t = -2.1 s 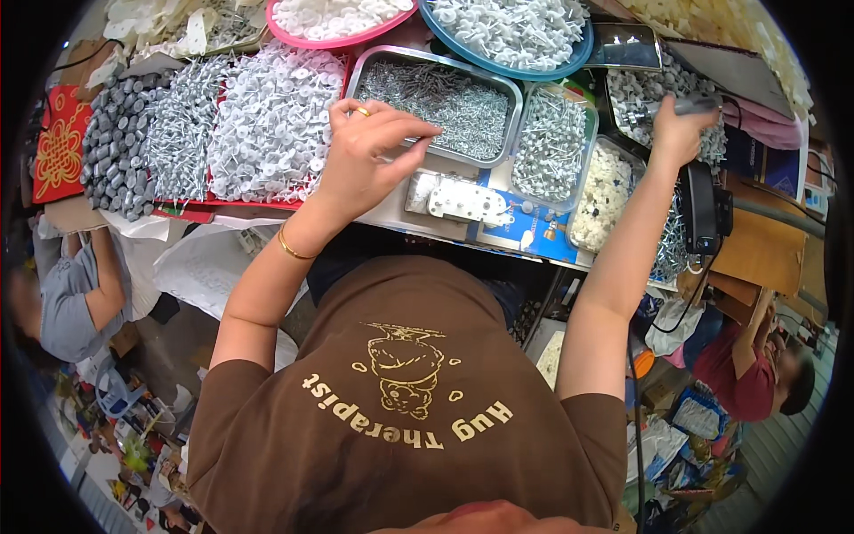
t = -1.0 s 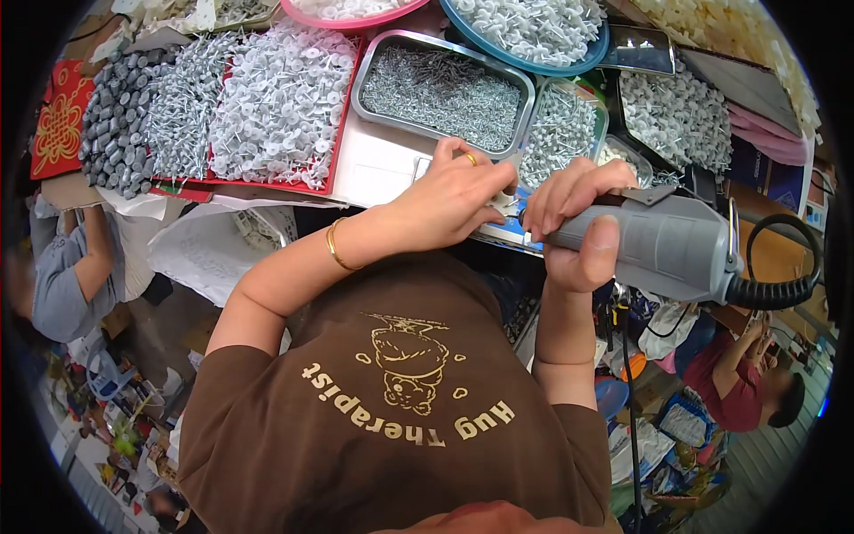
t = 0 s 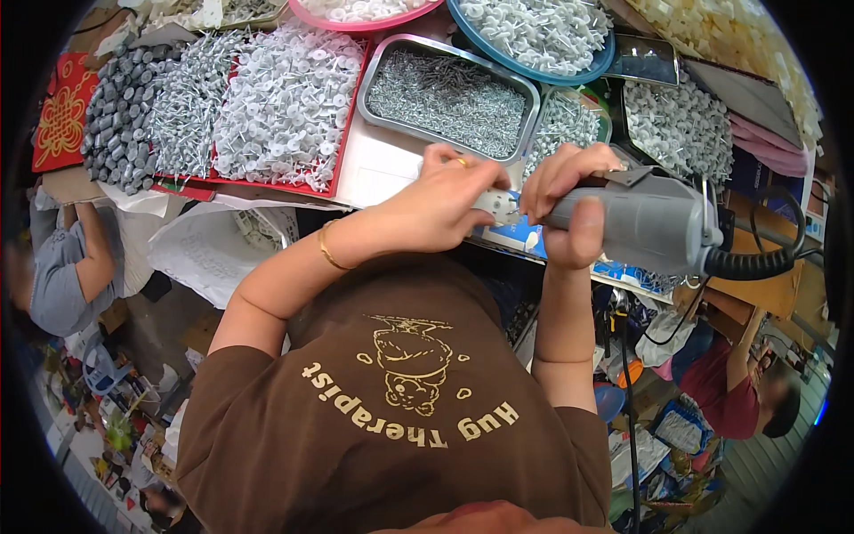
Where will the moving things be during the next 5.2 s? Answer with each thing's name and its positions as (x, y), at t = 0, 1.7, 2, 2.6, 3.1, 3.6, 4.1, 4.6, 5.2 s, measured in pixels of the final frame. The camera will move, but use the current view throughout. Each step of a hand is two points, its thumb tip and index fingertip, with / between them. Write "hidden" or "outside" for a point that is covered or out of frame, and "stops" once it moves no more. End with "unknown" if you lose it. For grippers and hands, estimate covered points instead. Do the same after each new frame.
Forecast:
grey electric screwdriver: (630, 224) (584, 188) (594, 236) (604, 233) (741, 134) (696, 128) stops
assembled white plastic gearbox: (496, 206) (457, 197) (455, 196) (469, 196) (466, 204) hidden hidden hidden hidden
white plastic gearbox housing: hidden hidden hidden hidden hidden hidden (201, 7) (319, 101) (472, 196)
left hand: (486, 220)/(499, 188) (459, 214)/(455, 178) (457, 211)/(457, 183) (463, 215)/(460, 183) (417, 201)/(437, 173) (205, 185)/(209, 170) (216, 4)/(184, 11) (314, 120)/(310, 91) (443, 206)/(458, 194)
right hand: (583, 199)/(560, 180) (541, 183)/(510, 160) (472, 211)/(483, 163) (530, 224)/(520, 194) (740, 110)/(736, 119) (673, 207)/(675, 210) (672, 217)/(675, 220) (654, 218)/(657, 216) (685, 200)/(689, 193)

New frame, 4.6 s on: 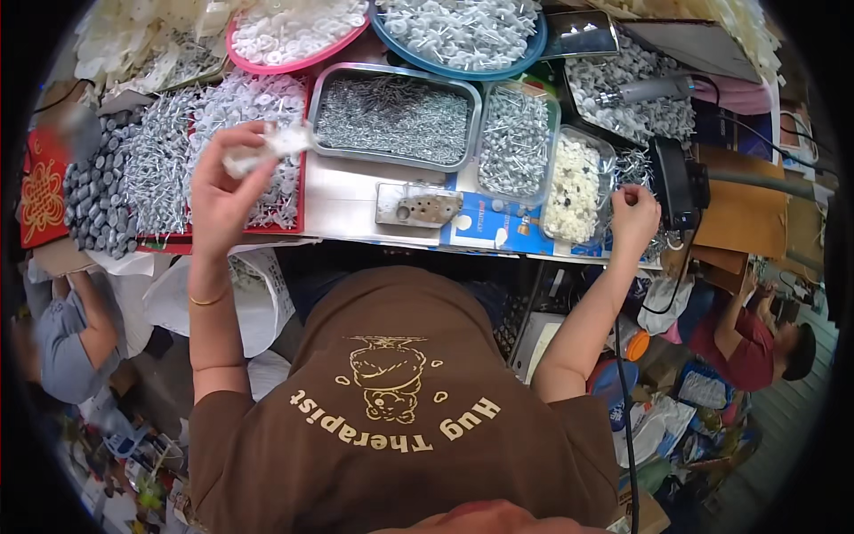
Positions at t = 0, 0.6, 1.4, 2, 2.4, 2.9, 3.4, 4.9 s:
white plastic gearbox housing: (271, 147) (430, 209) (436, 211) (437, 210) (433, 213) (420, 215) stops
bent metal shaft: hidden (651, 162) (480, 205) (458, 225) (445, 238) stops
left hand: (270, 165)/(261, 138) (408, 223)/(419, 208) (429, 227)/(436, 208) (430, 230)/(433, 212) (434, 227)/(437, 211) (238, 119)/(228, 120) (241, 121)/(229, 125) (301, 42)/(290, 40)
right hand: (625, 190)/(629, 188) (652, 167)/(655, 159) (502, 200)/(491, 188) (448, 254)/(447, 242) (523, 143)/(530, 141) (528, 165)/(532, 147) (456, 199)/(461, 195) (482, 65)/(473, 62)

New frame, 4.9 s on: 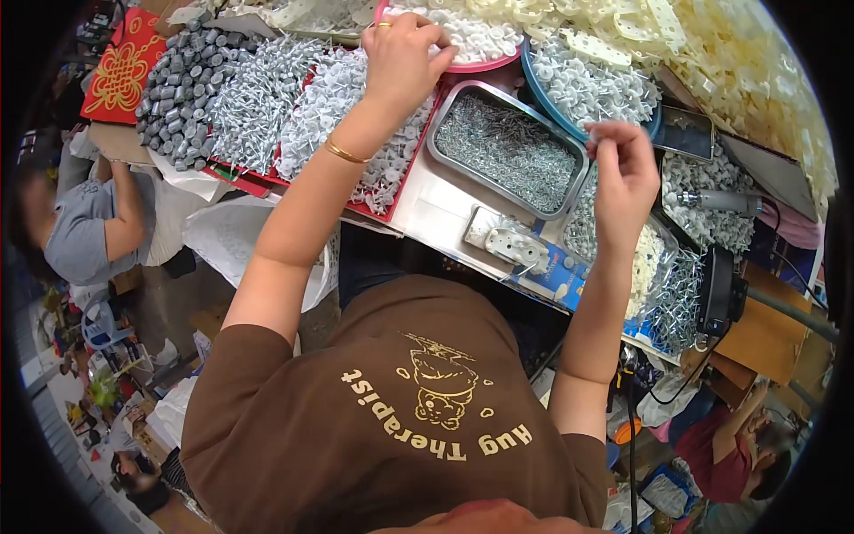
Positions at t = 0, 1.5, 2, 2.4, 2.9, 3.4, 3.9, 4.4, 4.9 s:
small white plastic gear: hidden hidden hidden (351, 28) (515, 193) (505, 221) hidden hidden hidden
thin metal pin: hidden hidden hidden (566, 204) (527, 201) hidden hidden hidden hidden
left hand: (450, 46)/(440, 39) (512, 246)/(507, 236) (327, 11)/(318, 8) (365, 28)/(362, 25) (501, 194)/(505, 184) (495, 233)/(497, 223) (496, 255)/(497, 247) (295, 103)/(283, 97) (256, 101)/(246, 94)
right hand: (604, 135)/(598, 130) (518, 168)/(527, 167) (547, 192)/(552, 179) (571, 209)/(574, 201) (537, 206)/(529, 193) (528, 232)/(531, 223) (517, 250)/(515, 230) (556, 234)/(566, 203) (683, 170)/(697, 168)

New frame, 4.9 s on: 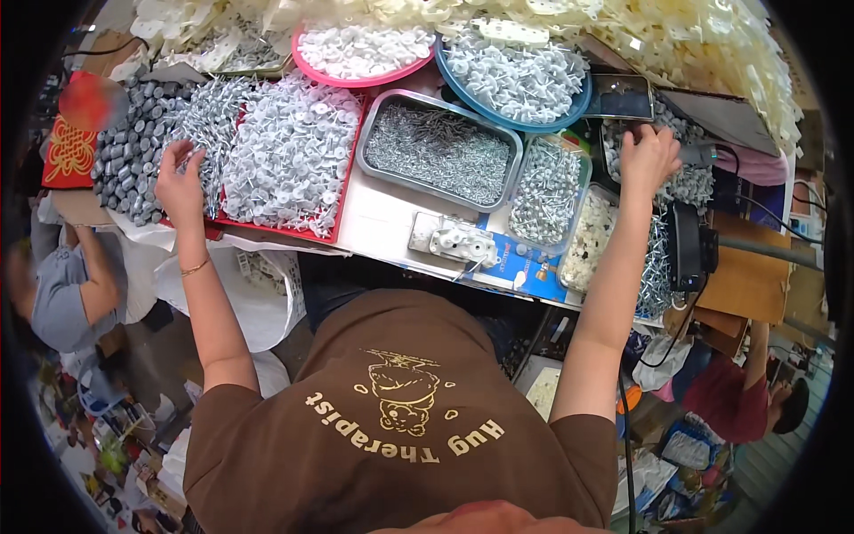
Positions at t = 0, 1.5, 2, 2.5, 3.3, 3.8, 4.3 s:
cream plastic gearbox cover plate: (512, 32) (512, 32) (512, 32) (537, 25) (570, 213) (581, 232) (539, 248)
left hand: (197, 148)/(187, 142) (431, 236)/(436, 228) (432, 253)/(432, 235) (159, 145)/(151, 138) (465, 258)/(473, 228) (477, 265)/(490, 248) (477, 265)/(505, 224)
right hand: (627, 134)/(642, 128) (462, 246)/(467, 243) (516, 139)/(519, 124) (547, 51)/(552, 44) (578, 201)/(573, 196) (587, 227)/(581, 223) (559, 248)/(543, 239)

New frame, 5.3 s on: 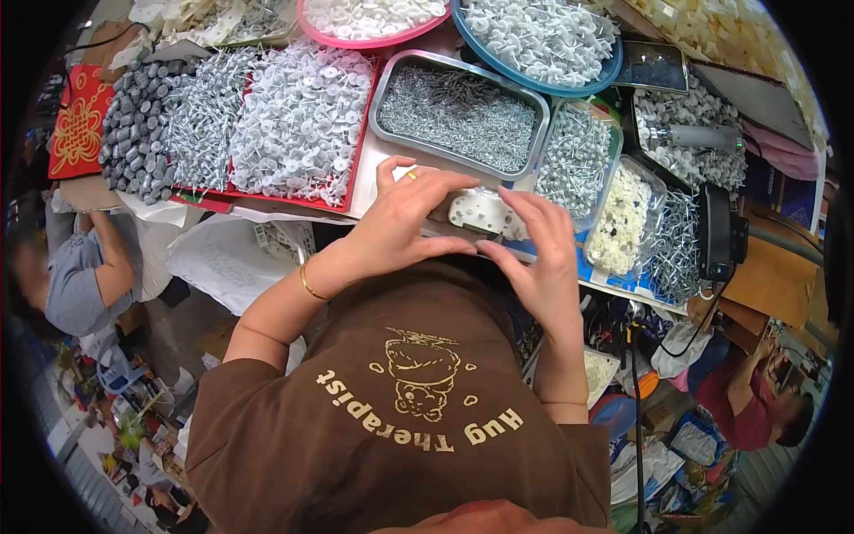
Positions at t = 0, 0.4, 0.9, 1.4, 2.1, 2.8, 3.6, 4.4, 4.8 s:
left hand: (468, 241)/(474, 192) (471, 232)/(480, 189) (456, 227)/(473, 192) (458, 226)/(474, 193) (479, 230)/(467, 194) (455, 221)/(470, 194) (429, 121)/(419, 119) (432, 124)/(428, 122) (441, 133)/(438, 129)
right hand: (494, 236)/(501, 198) (505, 235)/(513, 201) (497, 232)/(509, 201) (482, 257)/(496, 240) (507, 222)/(514, 209) (616, 229)/(626, 230) (618, 238)/(626, 236) (518, 240)/(523, 233) (524, 152)/(532, 145)

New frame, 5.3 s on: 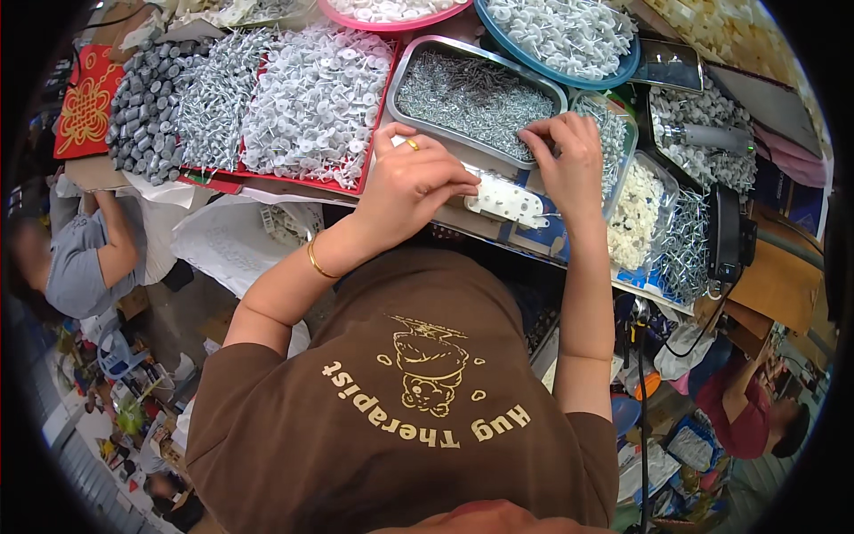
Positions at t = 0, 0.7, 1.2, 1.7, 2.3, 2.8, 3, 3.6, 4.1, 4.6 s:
grey electric screwdriver: (713, 138) (713, 138) (713, 138) (713, 138) (713, 138) (713, 138) (713, 138) (722, 132) (701, 227) (632, 264)
left hand: (467, 191)/(466, 185) (467, 210)/(468, 201) (492, 226)/(506, 218) (489, 125)/(496, 118) (487, 147)/(480, 143) (487, 173)/(484, 165) (474, 175)/(471, 167) (444, 166)/(443, 159) (462, 199)/(464, 192) (467, 210)/(475, 202)
right hand: (529, 135)/(536, 133) (544, 171)/(546, 167) (536, 147)/(540, 140) (546, 138)/(552, 138) (531, 213)/(541, 210) (509, 217)/(518, 207) (522, 213)/(536, 201) (707, 112)/(755, 138) (749, 236)/(672, 154) (681, 358)/(592, 198)

